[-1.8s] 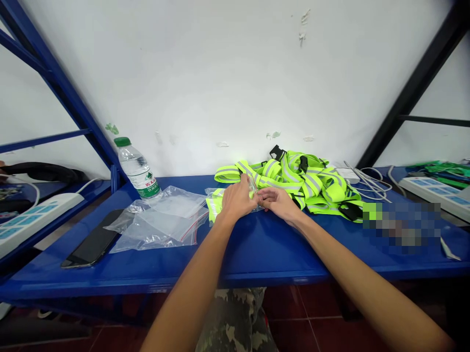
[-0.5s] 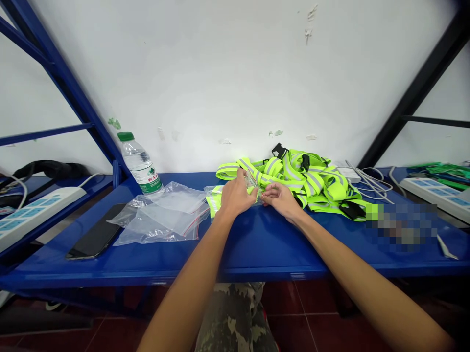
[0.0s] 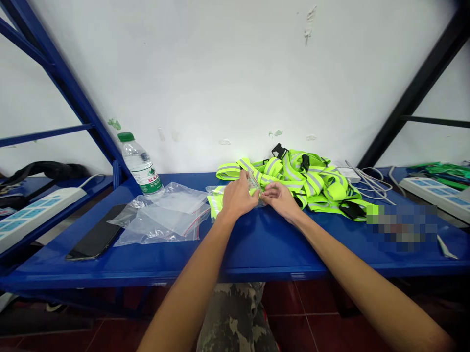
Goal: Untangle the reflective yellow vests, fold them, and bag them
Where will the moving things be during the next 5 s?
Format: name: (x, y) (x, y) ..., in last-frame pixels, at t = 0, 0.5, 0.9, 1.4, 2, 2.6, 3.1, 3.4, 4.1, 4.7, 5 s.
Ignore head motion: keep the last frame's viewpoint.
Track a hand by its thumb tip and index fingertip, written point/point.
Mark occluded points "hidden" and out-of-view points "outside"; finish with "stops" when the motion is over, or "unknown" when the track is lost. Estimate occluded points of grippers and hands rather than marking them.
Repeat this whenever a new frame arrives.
left hand: (257, 192)/(249, 177) (260, 190)/(250, 177) (259, 182)/(252, 178) (259, 185)/(253, 178) (257, 184)/(253, 179) (262, 184)/(256, 174) (255, 188)/(253, 172) stops

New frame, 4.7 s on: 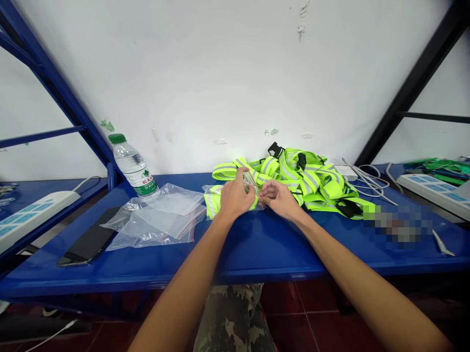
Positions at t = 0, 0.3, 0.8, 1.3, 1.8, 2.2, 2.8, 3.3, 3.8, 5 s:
clear zip bag with folded yellow vest: (233, 198) (233, 199) (233, 198) (234, 198) (234, 199) (234, 199) (236, 198) (238, 198) (248, 197) (255, 197)
left hand: (249, 186)/(248, 171) (249, 187)/(248, 172) (251, 188)/(250, 172) (254, 180)/(253, 173) (252, 178)/(251, 171) (252, 178)/(253, 172) (254, 178)/(254, 171) (258, 180)/(257, 172) (255, 178)/(249, 184) (244, 173)/(242, 183)
right hand: (259, 202)/(263, 191) (256, 200)/(262, 190) (255, 199)/(262, 191) (255, 197)/(262, 192) (256, 193)/(257, 196) (256, 190)/(257, 193) (256, 189)/(257, 192) (258, 186)/(259, 192) (265, 181)/(266, 187) unknown

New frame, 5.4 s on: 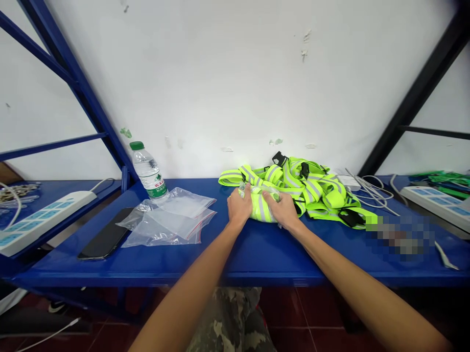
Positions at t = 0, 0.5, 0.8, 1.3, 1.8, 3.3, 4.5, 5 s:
clear zip bag with folded yellow vest: (261, 205) (249, 205) (245, 208) (239, 209) (219, 191) (213, 179) stops
yellow reflective strap vest with black buckle: (262, 176) (262, 176) (262, 176) (262, 176) (262, 176) (266, 182) (251, 186) (259, 170)
stack of empty clear zip bags: (174, 217) (174, 217) (174, 217) (174, 217) (180, 227) (191, 219) stops
left hand: (249, 185)/(249, 194) (238, 185)/(240, 193) (238, 186)/(239, 195) (235, 197)/(225, 199) (219, 223)/(217, 219) (268, 188)/(259, 171) (231, 165)/(236, 169) (231, 167)/(230, 169)
right hand: (263, 192)/(268, 204) (245, 215)/(254, 187) (245, 218)/(251, 192) (246, 220)/(251, 198) (232, 200)/(233, 185) (272, 177)/(266, 173) (262, 199)/(257, 180) (290, 148)/(287, 141)

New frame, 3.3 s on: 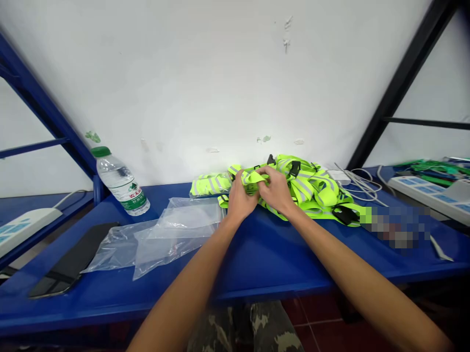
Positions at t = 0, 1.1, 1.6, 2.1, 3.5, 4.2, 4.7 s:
yellow reflective strap vest with black buckle: (253, 186) (236, 191) (243, 173) (234, 174) (232, 195) (251, 186) (260, 195)
left hand: (258, 191)/(247, 173) (215, 169)/(221, 172) (215, 171)/(214, 173) (233, 180)/(218, 173) (202, 165)/(191, 169) (184, 175)/(184, 182) (198, 172)/(193, 179)
right hand: (261, 179)/(253, 175) (252, 203)/(245, 183) (278, 147)/(274, 139) (269, 123)/(261, 111) (241, 205)/(241, 186) (308, 140)/(316, 151) (294, 148)/(297, 154)

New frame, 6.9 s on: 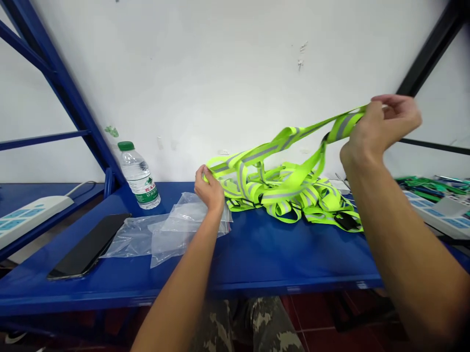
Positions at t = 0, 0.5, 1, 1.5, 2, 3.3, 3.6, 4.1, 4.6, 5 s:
yellow reflective strap vest with black buckle: (275, 176) (274, 197) (263, 198) (285, 174) (304, 181) (254, 182) (251, 199) (241, 188) (252, 193) (270, 192)
right hand: (363, 114)/(359, 108) (297, 155)/(298, 144) (265, 183)/(259, 181) (320, 141)/(323, 115) (337, 125)/(377, 90) (351, 148)/(343, 147) (301, 169)/(303, 155) (233, 200)/(246, 209) (276, 155)/(276, 162) (327, 144)/(330, 144)

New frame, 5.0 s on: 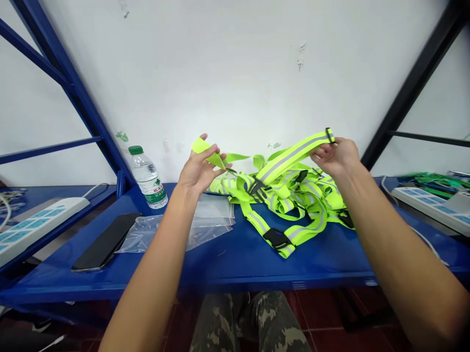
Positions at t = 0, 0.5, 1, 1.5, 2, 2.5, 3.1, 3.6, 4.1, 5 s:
yellow reflective strap vest with black buckle: (272, 191) (265, 200) (284, 190) (280, 189) (257, 192) (262, 198) (269, 208) (272, 206) (274, 186) (260, 206)
left hand: (218, 147)/(207, 135) (244, 157)/(213, 145) (276, 210)/(264, 204) (258, 196)/(254, 194) (199, 137)/(189, 134) (241, 160)/(246, 159) (259, 183)/(259, 174) (262, 200)/(263, 183) (227, 157)/(233, 151) (253, 196)/(254, 196)
right hand: (328, 141)/(332, 141) (267, 181)/(269, 169) (304, 119)/(307, 122) (316, 138)/(321, 125) (326, 144)/(338, 124) (292, 165)/(298, 163) (267, 180)/(267, 184) (272, 177)/(272, 179) unknown

